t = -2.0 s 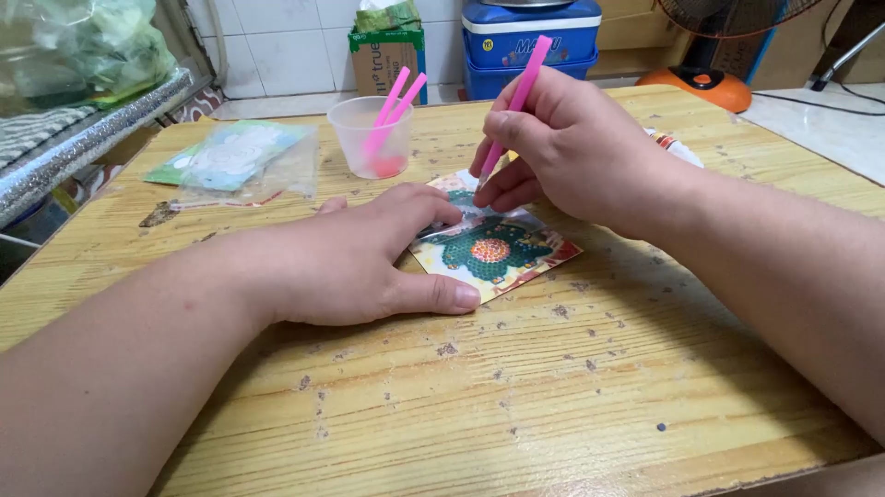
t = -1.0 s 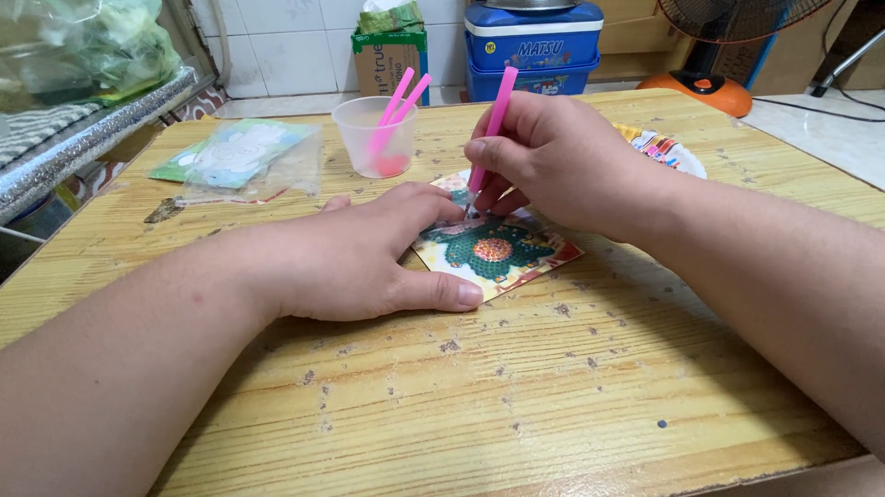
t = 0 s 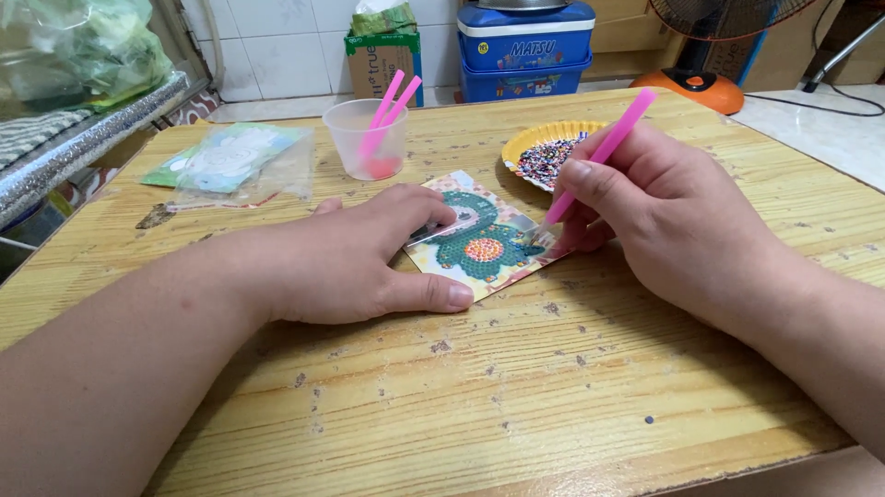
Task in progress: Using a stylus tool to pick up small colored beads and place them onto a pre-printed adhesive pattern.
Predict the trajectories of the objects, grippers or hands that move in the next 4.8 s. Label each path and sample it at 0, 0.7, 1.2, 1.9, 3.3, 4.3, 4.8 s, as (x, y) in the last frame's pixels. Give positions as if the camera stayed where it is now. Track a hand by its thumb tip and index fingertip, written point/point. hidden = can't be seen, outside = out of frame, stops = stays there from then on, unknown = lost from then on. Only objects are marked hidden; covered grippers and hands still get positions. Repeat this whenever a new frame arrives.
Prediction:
pink stylus pen: (595, 160) (589, 169) (667, 151) (602, 184) (618, 169) (671, 70) (689, 87)
right hand: (570, 165)/(559, 191) (564, 171)/(555, 202) (647, 147)/(637, 164) (570, 185)/(566, 212) (589, 164)/(571, 206) (647, 61)/(642, 90) (669, 94)/(666, 92)

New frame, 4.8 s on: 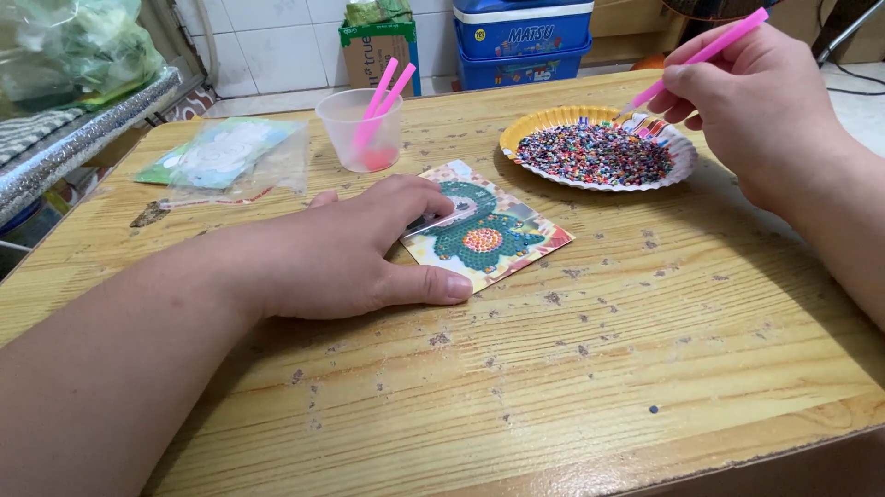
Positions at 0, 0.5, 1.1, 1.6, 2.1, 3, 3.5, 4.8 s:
pink stylus pen: (689, 65) (660, 78) (643, 85) (677, 71) (625, 116) (596, 167) (699, 101) (726, 105)
right hand: (669, 73)/(666, 71) (644, 77)/(638, 92) (630, 85)/(623, 102) (668, 60)/(651, 94) (610, 113)/(599, 139) (576, 164)/(565, 185) (691, 89)/(681, 106) (714, 101)/(704, 107)

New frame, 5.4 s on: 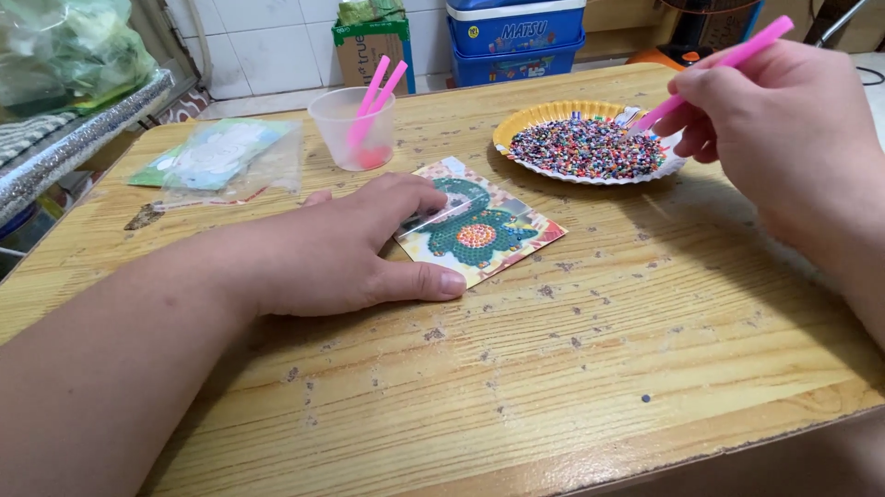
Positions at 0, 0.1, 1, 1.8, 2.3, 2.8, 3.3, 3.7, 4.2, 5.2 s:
pink stylus pen: (705, 77) (698, 77) (675, 97) (679, 95) (684, 87) (709, 70) (697, 64) (652, 73) (627, 92) (644, 61)
right hand: (682, 77)/(668, 111) (674, 79)/(660, 113) (654, 100)/(644, 128) (659, 95)/(643, 126) (664, 88)/(647, 116) (694, 59)/(668, 97) (681, 52)/(666, 76) (632, 79)/(631, 102) (610, 96)/(604, 121) (642, 54)/(617, 29)

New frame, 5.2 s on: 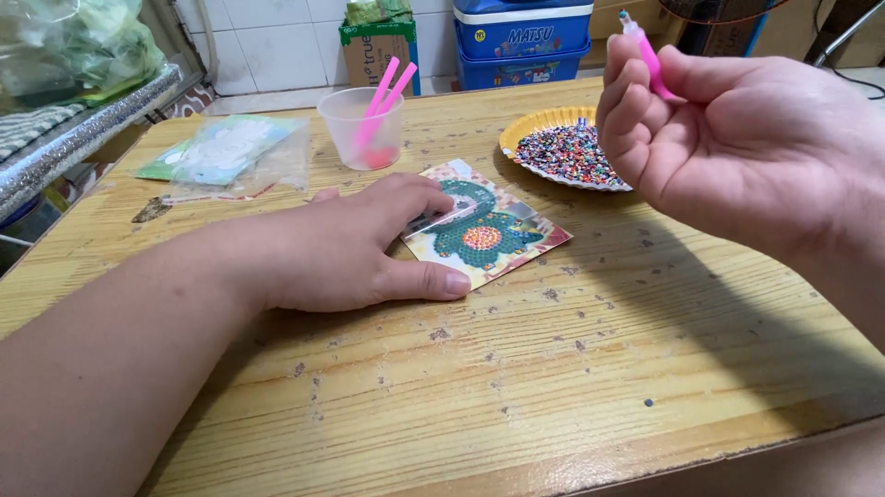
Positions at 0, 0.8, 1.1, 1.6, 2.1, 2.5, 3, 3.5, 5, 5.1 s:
pink stylus pen: (653, 69) (601, 142) (604, 146) (606, 142) (592, 143) (574, 146) (582, 147) (575, 148) (569, 158) (569, 157)
right hand: (651, 62)/(627, 37) (594, 126)/(556, 177) (593, 133)/(573, 171) (592, 129)/(578, 166) (572, 132)/(566, 170) (552, 143)/(544, 194) (563, 139)/(557, 180) (553, 143)/(546, 176) (545, 156)/(540, 181) (541, 156)/(541, 182)

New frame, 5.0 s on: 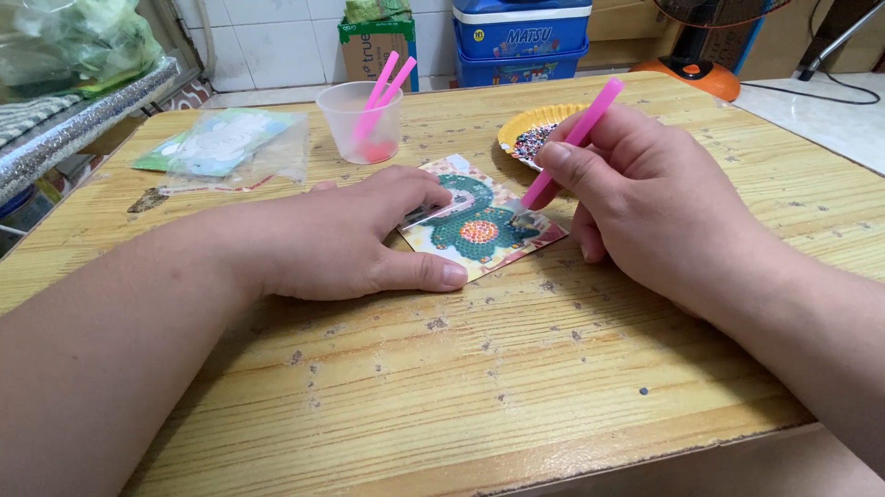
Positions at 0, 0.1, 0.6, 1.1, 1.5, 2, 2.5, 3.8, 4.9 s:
pink stylus pen: (567, 149) (567, 148) (563, 147) (559, 144) (560, 145) (567, 145) (556, 149) (575, 134) (744, 88)
right hand: (544, 147)/(539, 172) (540, 147)/(540, 173) (538, 144)/(531, 171) (540, 141)/(528, 168) (538, 141)/(527, 172) (546, 138)/(539, 165) (532, 149)/(526, 171) (550, 138)/(549, 158) (726, 81)/(723, 90)

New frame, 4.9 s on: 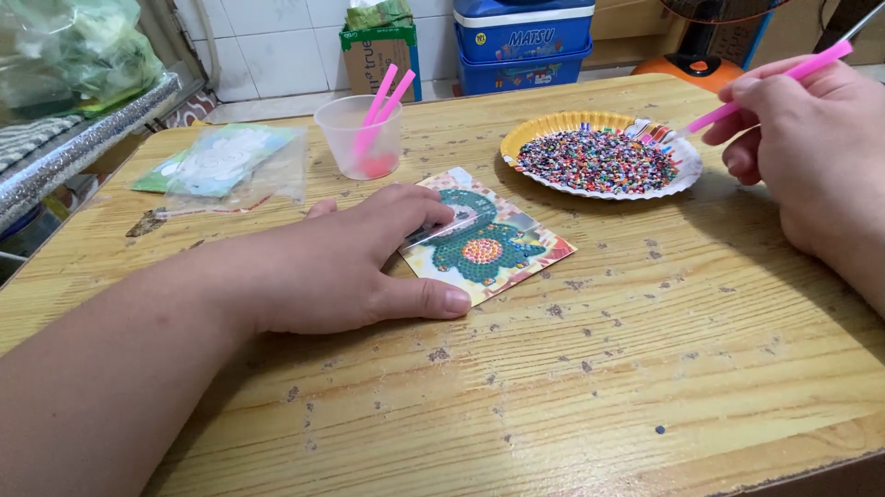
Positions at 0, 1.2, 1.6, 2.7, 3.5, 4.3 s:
pink stylus pen: (758, 92) (761, 104) (756, 106) (703, 139) (616, 176) (617, 176)
right hand: (738, 86)/(735, 95) (745, 99)/(731, 116) (733, 107)/(715, 121) (679, 136)/(680, 117) (581, 172)/(566, 228) (581, 174)/(567, 233)

